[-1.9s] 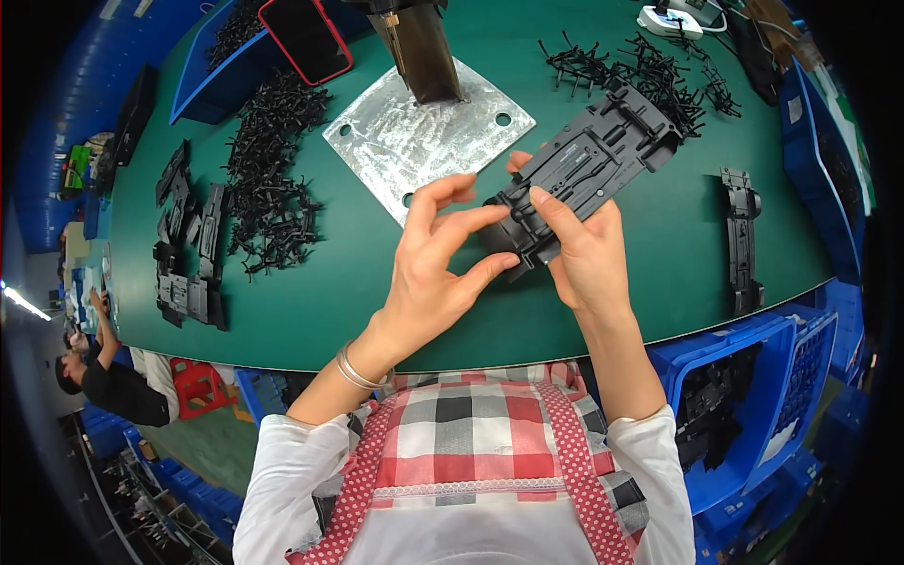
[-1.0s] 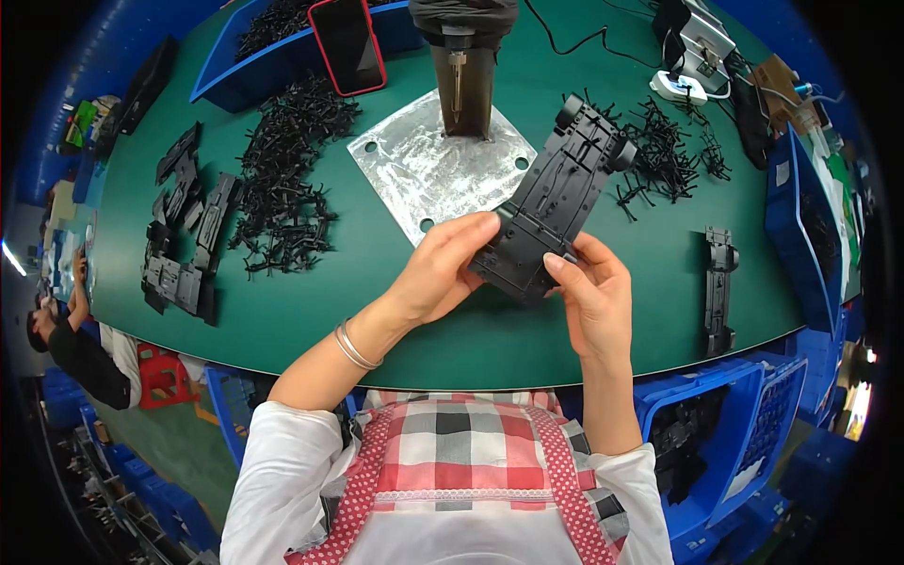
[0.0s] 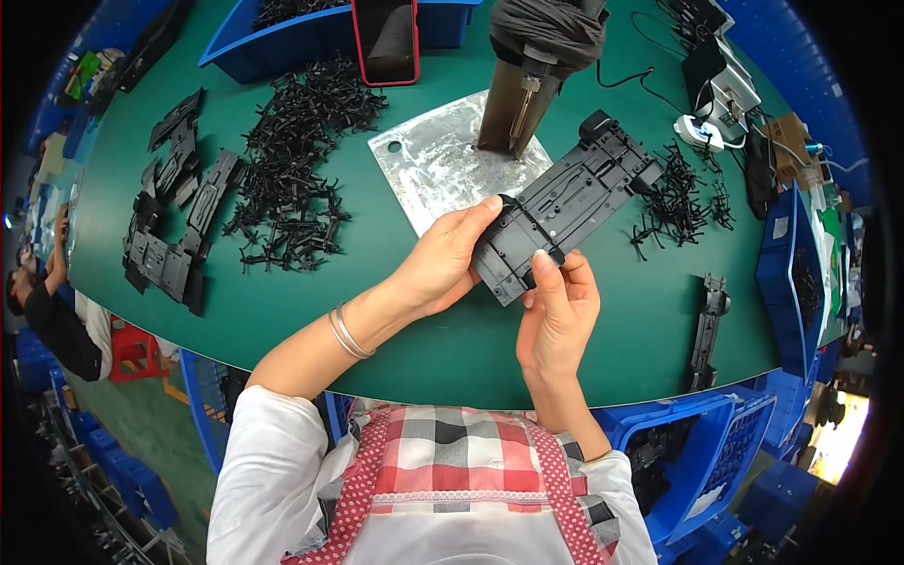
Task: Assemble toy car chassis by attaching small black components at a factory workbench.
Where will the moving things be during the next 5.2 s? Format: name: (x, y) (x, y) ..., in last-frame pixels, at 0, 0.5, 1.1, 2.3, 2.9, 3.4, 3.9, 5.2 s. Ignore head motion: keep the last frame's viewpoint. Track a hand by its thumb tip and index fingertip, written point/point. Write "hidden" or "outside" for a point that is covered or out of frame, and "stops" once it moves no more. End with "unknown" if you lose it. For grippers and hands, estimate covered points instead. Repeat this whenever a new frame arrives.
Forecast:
black toy car chassis with wheels: (565, 208) (563, 199) (560, 204) (554, 156) (554, 152) (560, 155) (555, 153) (546, 151)
left hand: (494, 197)/(527, 218) (489, 194)/(523, 214) (491, 193)/(525, 210) (477, 140)/(512, 157) (475, 137)/(509, 156) (481, 139)/(513, 162) (478, 141)/(510, 156) (472, 139)/(500, 157)
right hand: (540, 257)/(553, 253) (540, 250)/(551, 238) (546, 252)/(552, 243) (520, 194)/(534, 185) (502, 195)/(537, 181) (527, 196)/(539, 185) (521, 194)/(536, 180) (499, 179)/(515, 159)

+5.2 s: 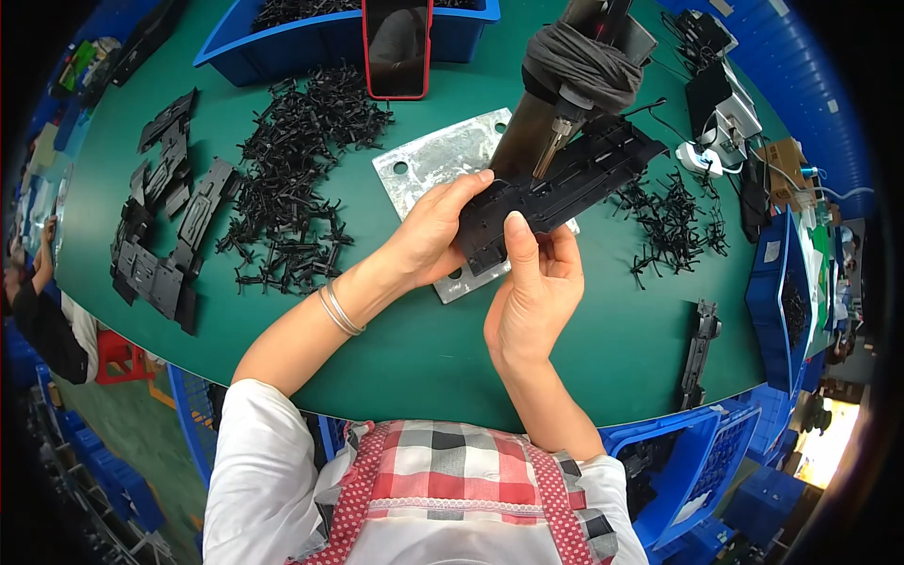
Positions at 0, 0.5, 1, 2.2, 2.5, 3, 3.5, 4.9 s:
black toy car chassis with wheels: (562, 189) (559, 186) (559, 180) (565, 250) (508, 289) (480, 226) (489, 189) (496, 196)
left hand: (485, 170)/(512, 190) (480, 166)/(508, 185) (483, 167)/(504, 185) (507, 236)/(529, 253) (468, 325)/(490, 326) (463, 274)/(479, 265) (479, 247)/(496, 235) (479, 236)/(511, 228)
right hand: (517, 221)/(531, 197) (504, 214)/(527, 197) (489, 211)/(530, 201) (560, 286)/(558, 265) (555, 323)/(525, 313) (548, 252)/(520, 247) (560, 214)/(548, 201) (564, 193)/(567, 198)

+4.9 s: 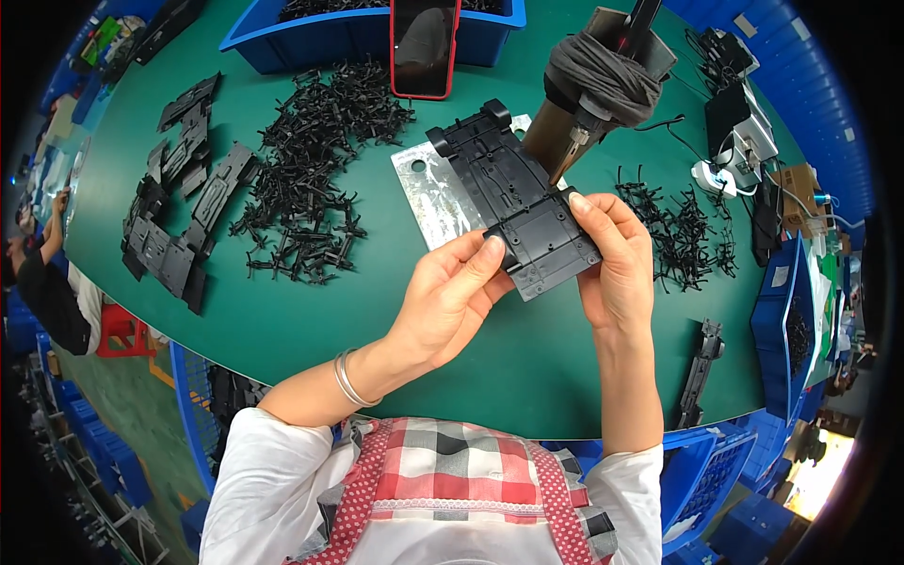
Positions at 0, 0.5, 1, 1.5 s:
black toy car chassis with wheels: (514, 199) (520, 203) (499, 205) (456, 238)
left hand: (495, 237)/(526, 232) (493, 228)/(528, 238) (496, 255)/(516, 249) (426, 383)/(436, 347)
right hand: (581, 202)/(583, 208) (585, 182)/(580, 194) (581, 214)/(570, 222) (530, 283)/(533, 263)

